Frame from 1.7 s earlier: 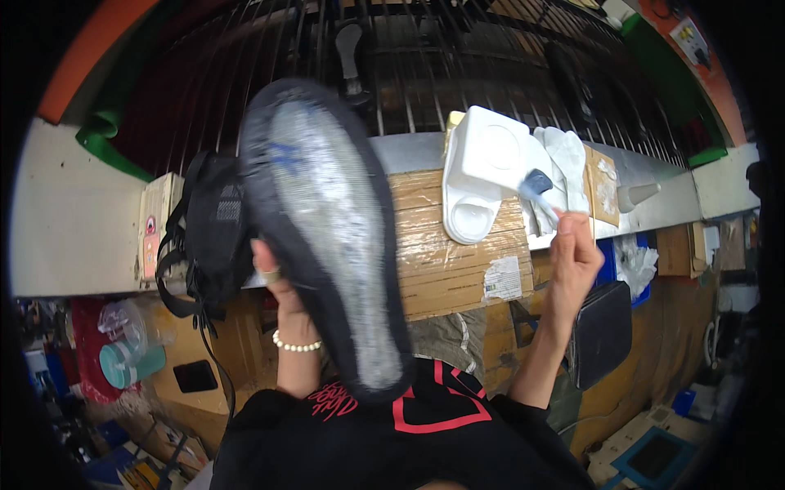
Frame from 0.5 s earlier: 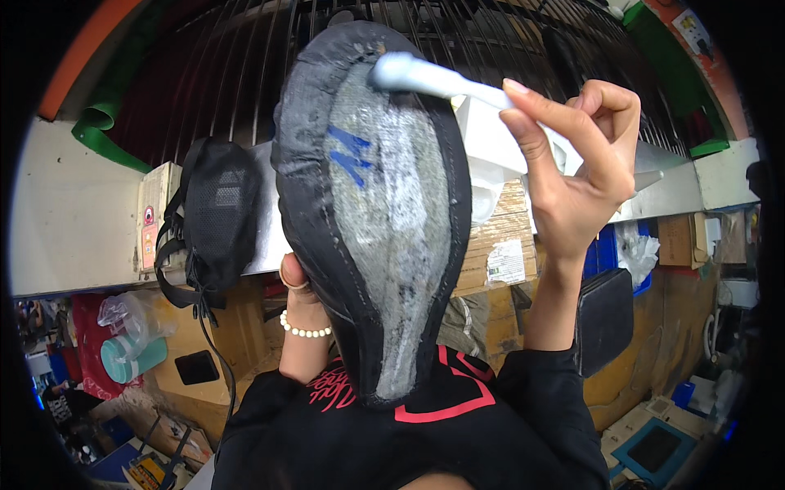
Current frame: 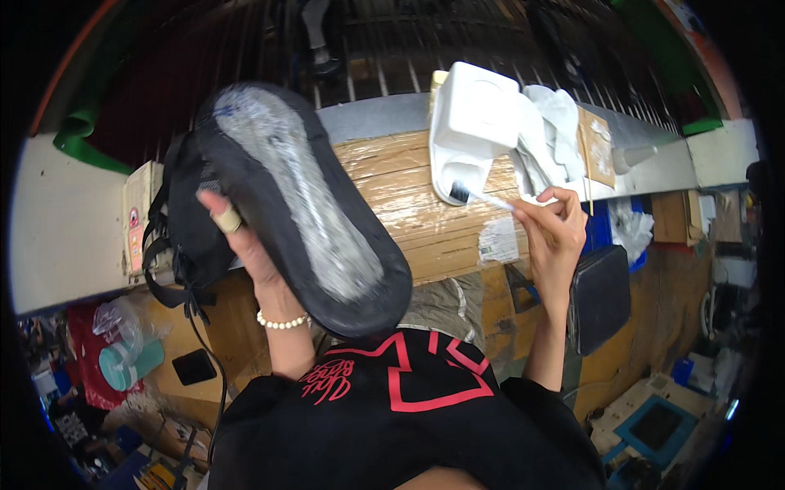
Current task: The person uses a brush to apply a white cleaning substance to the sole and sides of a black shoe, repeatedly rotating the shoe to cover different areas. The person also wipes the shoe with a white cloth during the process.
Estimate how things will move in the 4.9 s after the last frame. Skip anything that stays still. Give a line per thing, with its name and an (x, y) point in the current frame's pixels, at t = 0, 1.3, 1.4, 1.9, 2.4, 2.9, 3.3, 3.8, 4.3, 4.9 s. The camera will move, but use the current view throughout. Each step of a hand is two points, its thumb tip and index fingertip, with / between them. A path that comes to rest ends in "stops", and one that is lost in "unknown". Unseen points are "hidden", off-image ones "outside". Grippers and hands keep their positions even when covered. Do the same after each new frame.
black shoe with blue mark on sole: (300, 208) (290, 215) (311, 205) (310, 178) (349, 178) (373, 188) (381, 189) (383, 177) (369, 197) (349, 212)
pale blue toothbrush: (493, 200) (524, 186) (535, 185) (422, 177) (440, 116) (465, 48) (507, 146) (508, 204) (512, 220) (499, 222)
left hand: (198, 205)/(263, 146) (222, 262)/(249, 166) (279, 268)/(284, 183) (354, 343)/(343, 190) (386, 362)/(376, 209) (396, 365)/(399, 242) (393, 378)/(402, 245) (383, 371)/(363, 209) (374, 372)/(362, 265) (375, 363)/(335, 231)
right hand: (511, 217)/(516, 206) (530, 195)/(527, 202) (532, 194)/(539, 176) (413, 213)/(441, 144) (458, 144)/(487, 93) (496, 100)/(521, 63) (493, 165)/(508, 101) (492, 216)/(511, 125) (500, 226)/(515, 149) (485, 207)/(495, 142)

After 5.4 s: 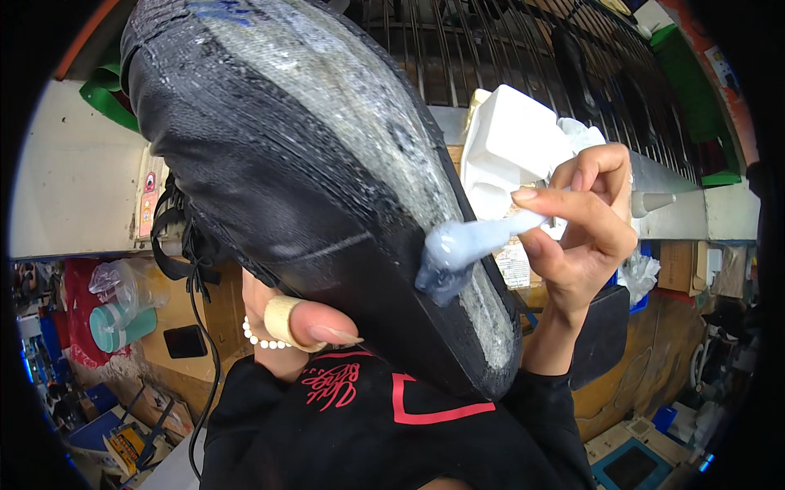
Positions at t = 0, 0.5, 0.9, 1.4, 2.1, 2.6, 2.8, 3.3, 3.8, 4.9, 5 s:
black shoe with blue mark on sole: (331, 196) (350, 210) (335, 207) (340, 199) (320, 200) (219, 229) (296, 211) (325, 202) (337, 214) (357, 306) (363, 311)
pale blue toothbrush: (500, 229) (503, 212) (523, 267) (501, 208) (538, 307) (525, 213) (532, 217) (495, 252) (507, 255) (413, 243) (410, 242)
left hand: (306, 323)/(325, 217) (324, 347)/(338, 233) (271, 307)/(302, 207) (289, 328)/(313, 226) (205, 230)/(256, 162) (184, 187)/(235, 139) (181, 182)/(230, 141) (207, 181)/(280, 124) (218, 176)/(288, 125) (463, 252)/(454, 211) (465, 258)/(460, 215)
right hand: (495, 246)/(522, 191) (501, 217)/(524, 162) (503, 280)/(522, 217) (511, 215)/(526, 159) (524, 318)/(534, 278) (533, 226)/(543, 220) (537, 218)/(526, 220) (487, 266)/(509, 209) (486, 273)/(498, 212) (407, 261)/(390, 206) (406, 261)/(387, 209)

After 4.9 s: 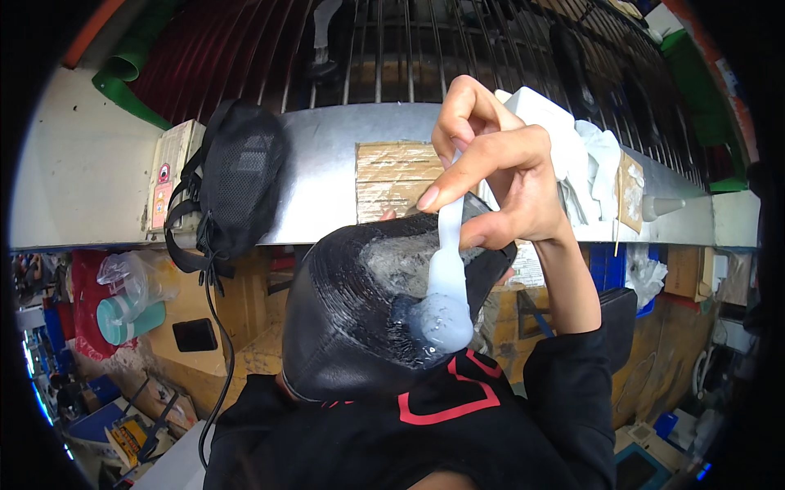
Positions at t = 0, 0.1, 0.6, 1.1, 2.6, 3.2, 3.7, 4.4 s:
black shoe with blue mark on sole: (386, 300) (393, 305) (433, 312) (440, 315) (349, 119) (408, 127) (442, 160) (445, 174)
pale blue toothbrush: (449, 239) (446, 238) (460, 253) (476, 268) (542, 240) (561, 145) (622, 92) (567, 257)
left hand: (496, 248)/(481, 209) (499, 254)/(487, 213) (503, 303)/(497, 222) (506, 360)/(508, 236) (374, 169)/(309, 155) (461, 226)/(475, 335) (486, 253)/(504, 387) (477, 239)/(485, 297)
right hand: (441, 257)/(430, 202) (440, 256)/(425, 204) (455, 261)/(443, 214) (476, 266)/(464, 228) (522, 259)/(561, 218) (537, 182)/(596, 136) (602, 119)/(639, 85) (533, 260)/(582, 195)

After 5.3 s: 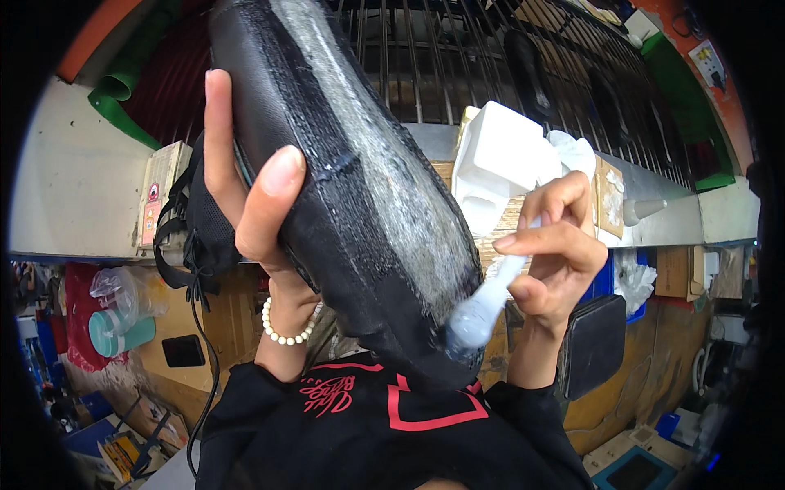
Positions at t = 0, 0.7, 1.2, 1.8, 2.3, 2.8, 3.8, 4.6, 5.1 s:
black shoe with blue mark on sole: (350, 190) (355, 190) (375, 216) (379, 225) (368, 234) (379, 238) (383, 243) (390, 290) (397, 288)
pale blue toothbrush: (505, 269) (501, 205) (507, 277) (488, 240) (500, 282) (493, 249) (483, 258) (435, 260) (437, 214)
left hand: (354, 182)/(291, 166) (379, 203)/(281, 130) (395, 181)/(305, 119) (392, 188)/(301, 91) (385, 205)/(278, 85) (379, 204)/(311, 94) (394, 227)/(348, 123) (389, 273)/(415, 215) (389, 270)/(420, 222)
right hand: (475, 291)/(501, 236) (485, 225)/(508, 170) (470, 286)/(505, 226) (479, 260)/(497, 193) (465, 297)/(488, 234) (462, 260)/(481, 200) (453, 274)/(471, 199) (431, 272)/(418, 200) (431, 244)/(436, 170)

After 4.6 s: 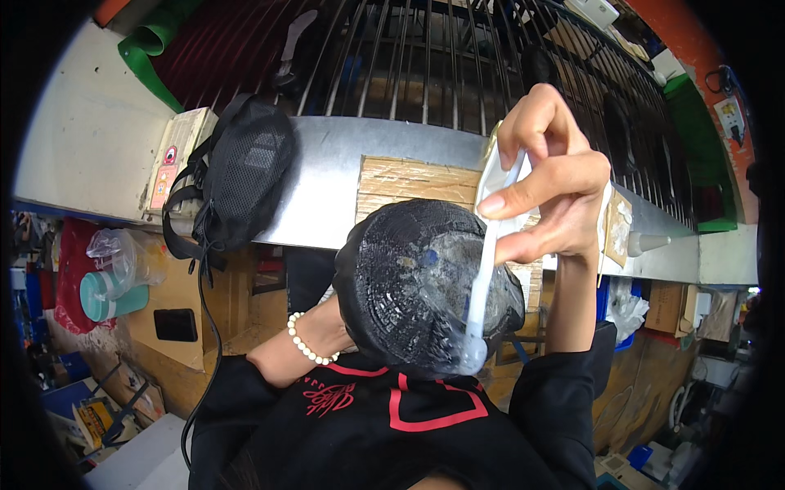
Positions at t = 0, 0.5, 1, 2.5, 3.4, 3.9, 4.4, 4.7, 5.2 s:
black shoe with blue mark on sole: (427, 288) (433, 286) (418, 289) (386, 57) hidden hidden hidden hidden hidden
pale blue toothbrush: (487, 263) (493, 220) (470, 225) (638, 249) (629, 258) (628, 262) (614, 265) (620, 286) (604, 289)
white insole-shaped cloth: hidden hidden hidden (549, 111) (551, 122) (617, 207) (601, 208) stops
left hand: (432, 271)/(458, 218) (431, 267)/(460, 225) (404, 285)/(437, 252) (358, 71)/(380, 68) (552, 127)/(542, 118) (631, 194)/(626, 186) (599, 176)/(602, 169) (610, 172)/(615, 177) (578, 152)/(585, 169)
right hand: (476, 274)/(484, 204) (484, 248)/(498, 180) (469, 239)/(473, 191) (635, 254)/(625, 251) (605, 241)/(608, 236) (595, 246)/(608, 228) (595, 249)/(597, 252) (598, 258)/(605, 258) (590, 267)/(600, 257)

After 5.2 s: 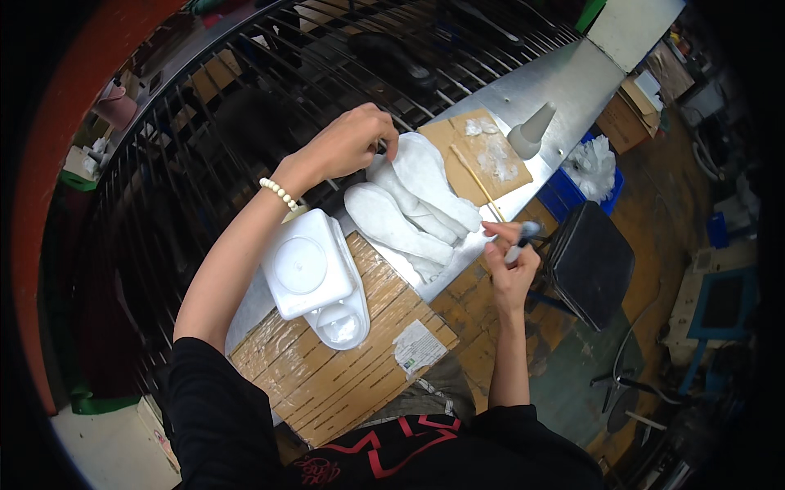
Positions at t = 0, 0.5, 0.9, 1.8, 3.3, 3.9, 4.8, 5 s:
pale blue toothbrush: (519, 246) (553, 222) (565, 230) (386, 303) (370, 349) (262, 434) (374, 315) (377, 307)
black shoe with plain grey sole: (260, 116) (260, 116) (264, 144) (198, 407) (249, 411) (243, 410) (230, 441) (228, 453)
left hand: (363, 150)/(387, 155) (325, 107)/(295, 89) (288, 141)/(282, 143) (165, 415)/(186, 357) (206, 457)/(213, 382) (209, 470)/(205, 395) (184, 424)/(213, 389) (185, 478)/(187, 401)
right hand: (483, 240)/(484, 222) (517, 218)/(517, 209) (527, 228)/(528, 215) (409, 304)/(402, 298) (367, 359)/(356, 336) (269, 418)/(241, 415) (391, 315)/(387, 305) (392, 311)/(392, 302)

